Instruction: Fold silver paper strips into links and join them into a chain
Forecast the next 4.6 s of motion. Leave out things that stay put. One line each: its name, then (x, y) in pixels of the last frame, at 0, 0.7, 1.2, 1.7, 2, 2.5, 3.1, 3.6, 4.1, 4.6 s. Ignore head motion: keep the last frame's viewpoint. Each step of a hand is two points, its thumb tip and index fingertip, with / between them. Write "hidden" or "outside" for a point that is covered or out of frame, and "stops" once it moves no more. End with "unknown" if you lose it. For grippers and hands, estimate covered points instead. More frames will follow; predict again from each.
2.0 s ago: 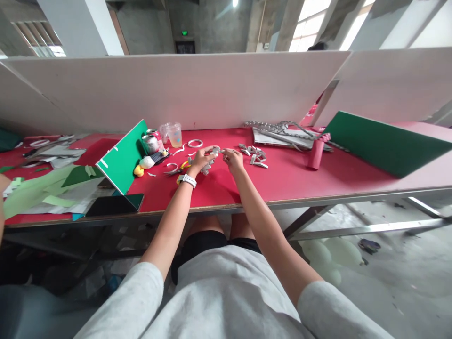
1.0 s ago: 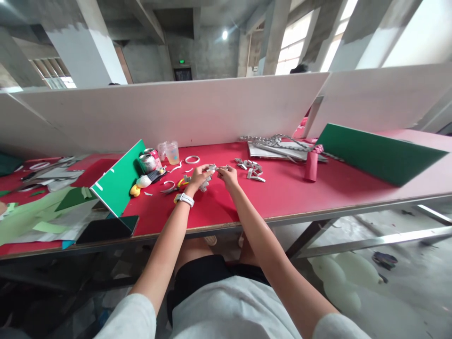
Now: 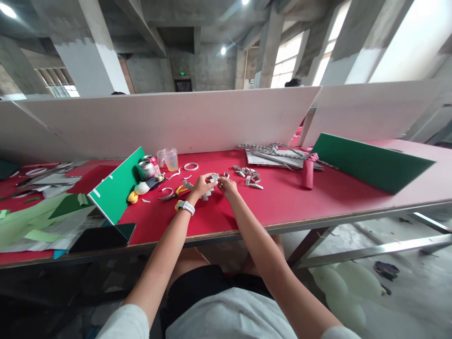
left hand: (218, 183)/(217, 175) (216, 181)/(216, 174) (214, 179)/(215, 173) (212, 178)/(214, 174) (214, 180)/(215, 174) (214, 178)/(213, 171) (214, 179)/(214, 173) (214, 179)/(214, 171) (211, 176)/(210, 169) (214, 180)/(213, 171)

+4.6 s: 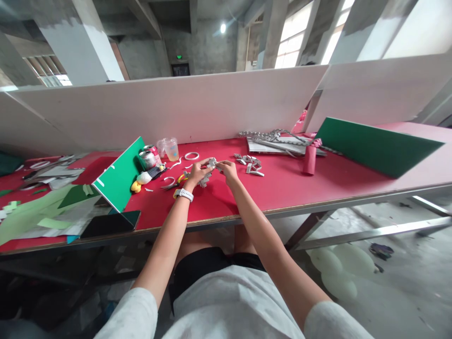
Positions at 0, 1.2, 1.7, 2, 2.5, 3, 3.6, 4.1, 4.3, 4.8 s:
silver paper zigzag chain: (208, 172) (206, 171) (205, 171) (206, 171) (205, 170) (204, 170) (206, 170) (218, 126) (219, 130) (215, 125)
folded silver paper link: (218, 165) (216, 164) (215, 161) (216, 162) (216, 160) (216, 159) (217, 139) (215, 111) (219, 114) (221, 118)
left hand: (214, 167)/(214, 159) (212, 165)/(210, 157) (212, 165)/(210, 157) (214, 166)/(209, 158) (213, 165)/(209, 157) (214, 162)/(210, 160) (213, 145)/(211, 137) (209, 112)/(208, 115) (214, 118)/(213, 119) (214, 119)/(221, 113)
right hand: (215, 159)/(216, 159) (215, 162)/(216, 167) (213, 162)/(214, 165) (214, 162)/(215, 164) (215, 160)/(216, 162) (216, 159)/(217, 160) (218, 139)/(218, 139) (215, 110)/(217, 103) (217, 115)/(219, 110) (219, 115)/(219, 116)

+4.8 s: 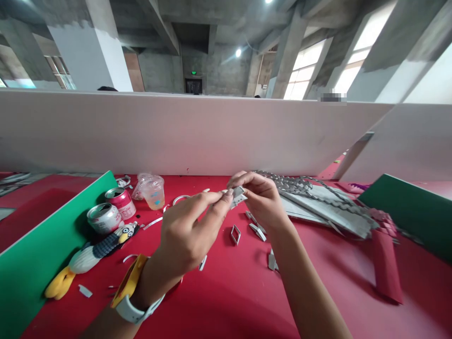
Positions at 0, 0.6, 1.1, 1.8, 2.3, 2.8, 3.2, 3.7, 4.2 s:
silver paper zigzag chain: (225, 217) (220, 233) (225, 207) (217, 209) (211, 254) (222, 229) (223, 244) (224, 252) (222, 205)
folded silver paper link: (239, 193) (238, 196) (231, 198) (228, 204) (229, 201) (236, 196) (240, 198) (239, 198) (231, 202)
left hand: (223, 204)/(245, 197) (225, 208)/(238, 196) (221, 204)/(218, 204) (206, 210)/(211, 220) (215, 207)/(204, 202) (220, 199)/(215, 191) (220, 203)/(225, 187) (222, 201)/(212, 171) (224, 205)/(226, 202)
right hand: (236, 188)/(234, 187) (245, 190)/(237, 194) (243, 191)/(228, 200) (240, 199)/(227, 207) (236, 199)/(231, 204) (233, 196)/(233, 202) (239, 198)/(233, 203) (231, 197)/(225, 201) (240, 199)/(225, 201)

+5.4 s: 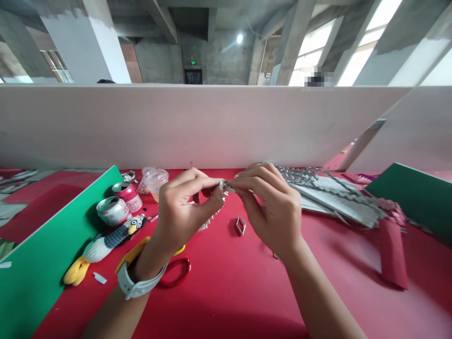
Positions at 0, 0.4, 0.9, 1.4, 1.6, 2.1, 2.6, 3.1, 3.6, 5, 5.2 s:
silver paper zigzag chain: (215, 207) (219, 211) (223, 205) (223, 204) (221, 207) (219, 210) (222, 214) (226, 223) (233, 228) (232, 235) (227, 229)
folded silver paper link: (229, 186) (230, 188) (228, 186) (227, 185) (229, 184) (233, 181) (236, 179) (239, 184) (245, 184) (234, 188) (234, 187)
left hand: (222, 185)/(226, 184) (223, 192)/(227, 193) (214, 186)/(216, 192) (228, 193)/(228, 171) (222, 184)/(226, 183) (217, 185)/(221, 187) (218, 182)/(217, 171) (226, 187)/(231, 185) (227, 184)/(228, 181) (227, 188)/(228, 186) (224, 184)/(228, 184)
right hand: (242, 184)/(228, 191) (244, 185)/(229, 192) (246, 186)/(226, 192) (245, 184)/(228, 190) (239, 184)/(226, 192) (232, 189)/(225, 200) (242, 176)/(239, 178) (243, 182)/(236, 183) (257, 180)/(238, 166) (228, 194)/(230, 193) (226, 193)/(229, 191)

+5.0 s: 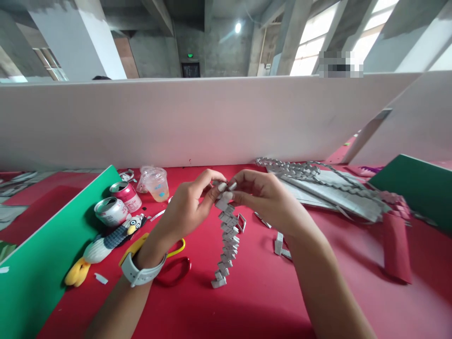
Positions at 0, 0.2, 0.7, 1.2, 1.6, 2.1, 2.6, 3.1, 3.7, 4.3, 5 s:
silver paper zigzag chain: (229, 235) (224, 230) (230, 228) (229, 238) (231, 228) (242, 235) (246, 236) (252, 220) (254, 258) (237, 246) (222, 250)
folded silver paper link: (230, 186) (231, 186) (232, 187) (229, 187) (240, 183) (239, 184) (240, 185) (246, 178) (252, 192) (239, 199) (230, 207)
left hand: (223, 187)/(224, 184) (220, 183)/(224, 183) (217, 181)/(221, 185) (215, 180)/(215, 185) (222, 192)/(216, 176) (226, 200)/(222, 191) (226, 199)/(220, 187) (227, 194)/(219, 186) (230, 204)/(216, 193) (225, 213)/(217, 204) (217, 215)/(208, 202)
right hand: (224, 193)/(226, 192) (223, 192)/(226, 189) (223, 193)/(227, 190) (221, 197)/(221, 193) (225, 190)/(229, 184) (224, 181)/(228, 190) (220, 184)/(232, 191) (237, 184)/(227, 181) (254, 191)/(229, 187) (241, 203)/(243, 201) (230, 210)/(232, 213)

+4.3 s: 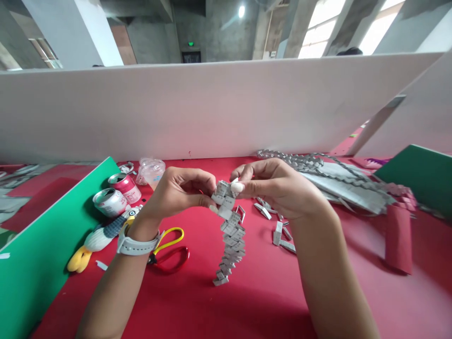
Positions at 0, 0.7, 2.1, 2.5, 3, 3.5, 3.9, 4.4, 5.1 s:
silver paper zigzag chain: (232, 234) (217, 237) (208, 268) (206, 264) (216, 254) (218, 231) (215, 218) (224, 212) (232, 218)
folded silver paper link: (235, 186) (226, 195) (226, 218) (226, 215) (224, 208) (226, 188) (224, 180) (224, 170) (228, 168)
left hand: (221, 201)/(213, 192) (213, 203)/(204, 190) (207, 223)/(206, 211) (211, 221)/(209, 208) (214, 212)/(211, 202) (212, 192)/(212, 189) (217, 186)/(217, 162) (213, 179)/(218, 173) (221, 181)/(226, 161)
right hand: (236, 191)/(239, 189) (226, 198)/(229, 201) (230, 219)/(230, 219) (230, 216)/(226, 217) (226, 210)/(225, 213) (231, 189)/(226, 190) (241, 182)/(232, 189) (238, 169)/(228, 174) (236, 166)/(230, 171)

